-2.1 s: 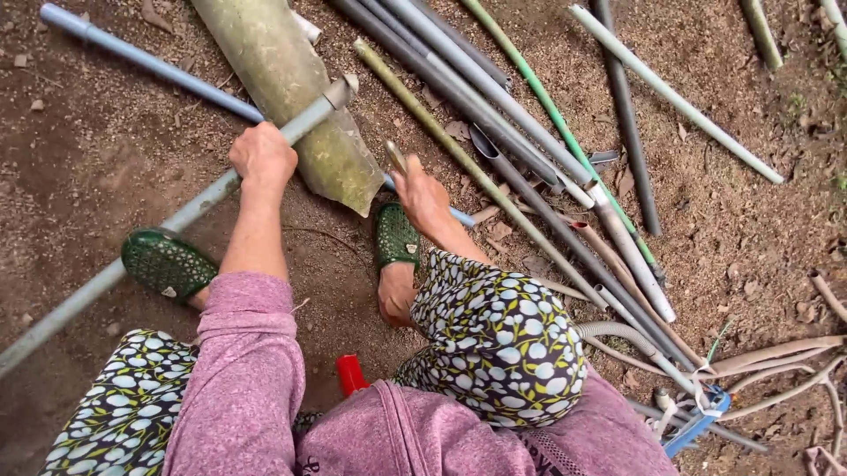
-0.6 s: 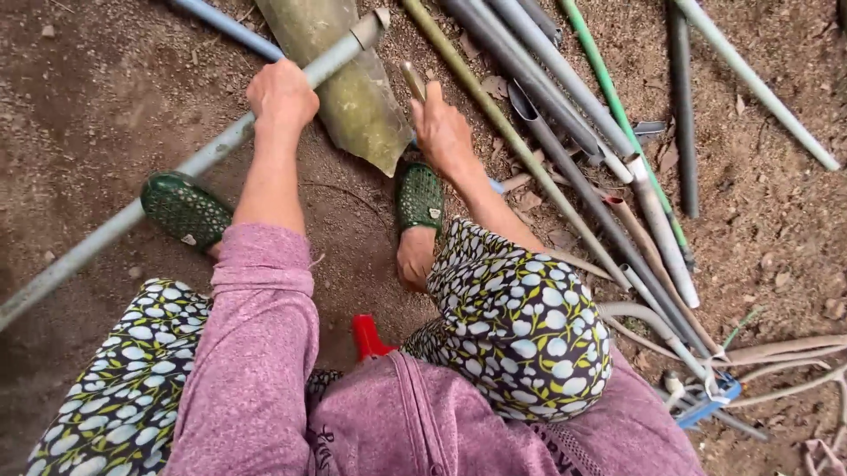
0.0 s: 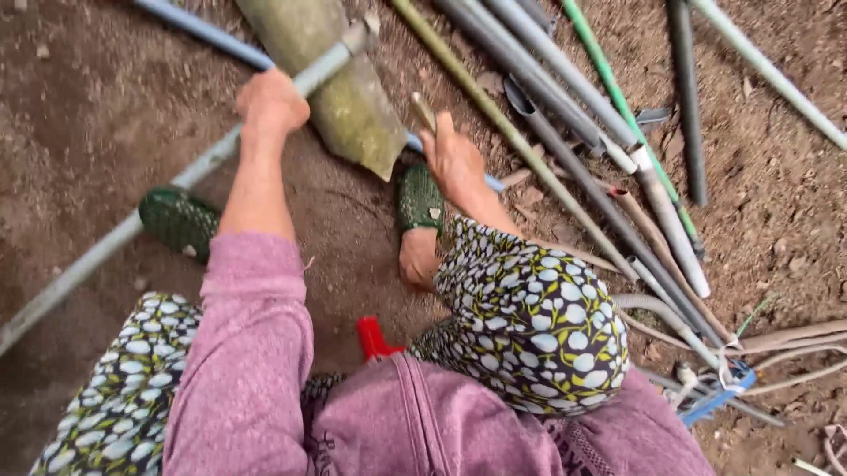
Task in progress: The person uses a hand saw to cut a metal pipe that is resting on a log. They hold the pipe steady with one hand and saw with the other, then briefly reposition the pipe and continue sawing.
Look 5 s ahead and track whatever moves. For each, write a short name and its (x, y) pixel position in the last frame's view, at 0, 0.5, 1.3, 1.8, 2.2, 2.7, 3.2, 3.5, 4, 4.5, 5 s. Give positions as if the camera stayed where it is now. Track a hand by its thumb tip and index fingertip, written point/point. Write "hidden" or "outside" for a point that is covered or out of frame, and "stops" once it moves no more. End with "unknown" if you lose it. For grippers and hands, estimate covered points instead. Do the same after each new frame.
cutting blade with metal-collared handle: (422, 110) (417, 90) (416, 85) (405, 78) (434, 100) (426, 104) (411, 85) (407, 77) (438, 119) (432, 117) (425, 110)
left hand: (292, 104)/(287, 99) (289, 98)/(285, 87) (279, 108)/(281, 101) (285, 112)/(277, 87) (290, 112)/(283, 97) (284, 112)/(285, 99) (282, 112)/(283, 101) (290, 113)/(289, 105) (289, 114)/(291, 107) (282, 116)/(284, 111) (281, 119)/(286, 100)
right hand: (428, 127)/(435, 135) (420, 109)/(432, 105) (421, 105)/(432, 100) (409, 102)/(411, 106) (435, 117)/(439, 126) (421, 122)/(435, 136) (415, 103)/(425, 106) (408, 102)/(410, 113) (438, 133)/(447, 143) (434, 133)/(444, 140) (424, 124)/(435, 127)

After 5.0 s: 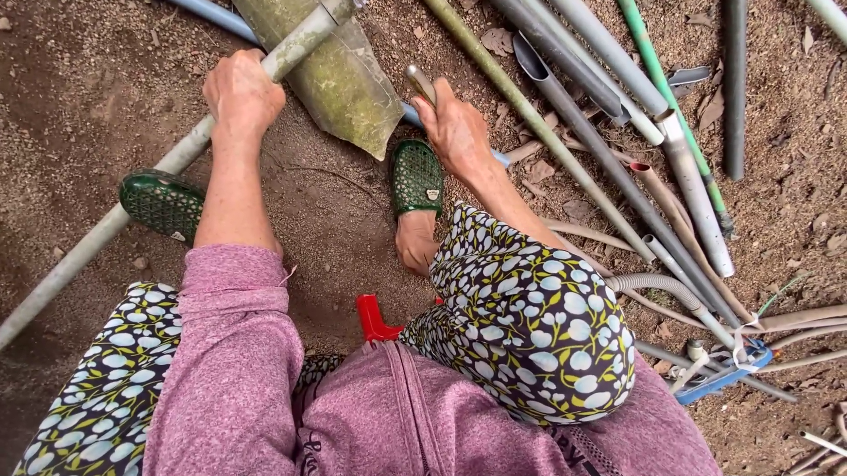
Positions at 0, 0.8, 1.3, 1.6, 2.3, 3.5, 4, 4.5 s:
cutting blade with metal-collared handle: (420, 82) (400, 56) (405, 65) (427, 44) (425, 89) (402, 56) (402, 60) (432, 93)
left hand: (267, 99)/(271, 78) (252, 82)/(252, 69) (261, 83)/(248, 72) (252, 77)/(241, 38) (272, 109)/(258, 94) (265, 104)/(257, 96) (261, 103)/(253, 101) (267, 97)/(250, 80)
right hand: (419, 98)/(432, 101) (400, 74)/(415, 78) (409, 92)/(412, 98) (427, 77)/(425, 90) (425, 110)/(435, 121) (402, 73)/(408, 78) (402, 82)/(412, 88) (432, 109)/(436, 119)

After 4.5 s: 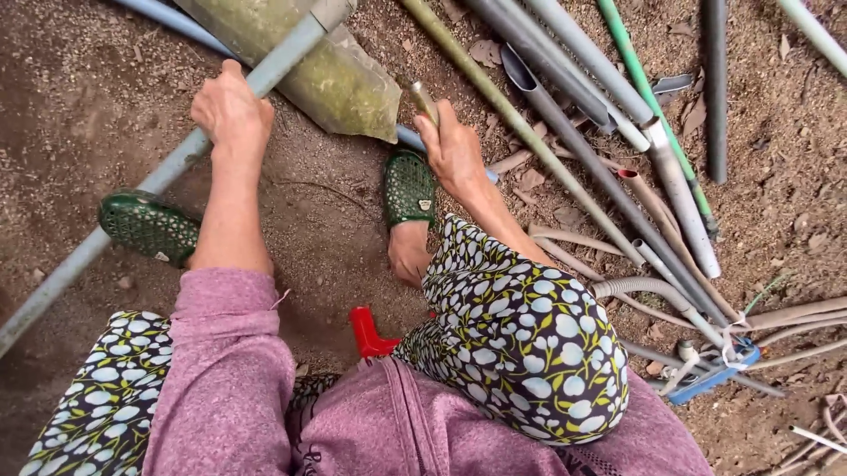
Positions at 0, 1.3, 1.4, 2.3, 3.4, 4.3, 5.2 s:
cutting blade with metal-collared handle: (423, 100) (400, 68) (396, 70) (392, 65) (384, 57) (411, 96) (394, 59)
left hand: (255, 106)/(238, 89) (257, 106)/(254, 100) (254, 109)/(252, 102) (257, 110)/(256, 102) stops
right hand: (424, 117)/(428, 126) (406, 83)/(410, 98) (400, 89)/(409, 95) (391, 81)/(398, 83) (384, 76)/(394, 76) (410, 116)/(418, 119) (393, 78)/(406, 55)

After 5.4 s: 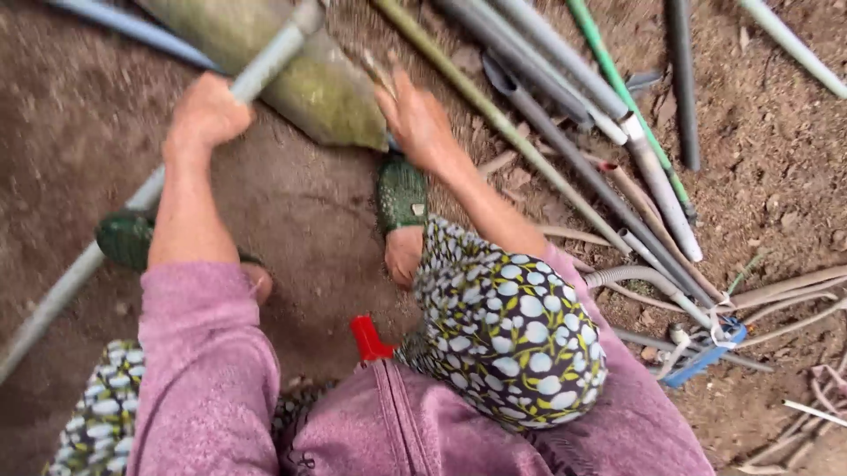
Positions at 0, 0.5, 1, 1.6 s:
long gray pipe with end fitting: (146, 196) (140, 188) (137, 200) (121, 183)
cutting blade with metal-collared handle: (379, 71) (376, 84) (364, 39) (411, 56)
left hand: (237, 113)/(241, 114) (230, 116)/(231, 112) (226, 104)/(215, 88) (225, 73)/(190, 70)
right hand: (378, 90)/(390, 49) (378, 103)/(388, 110) (365, 63)/(368, 83) (415, 86)/(414, 106)

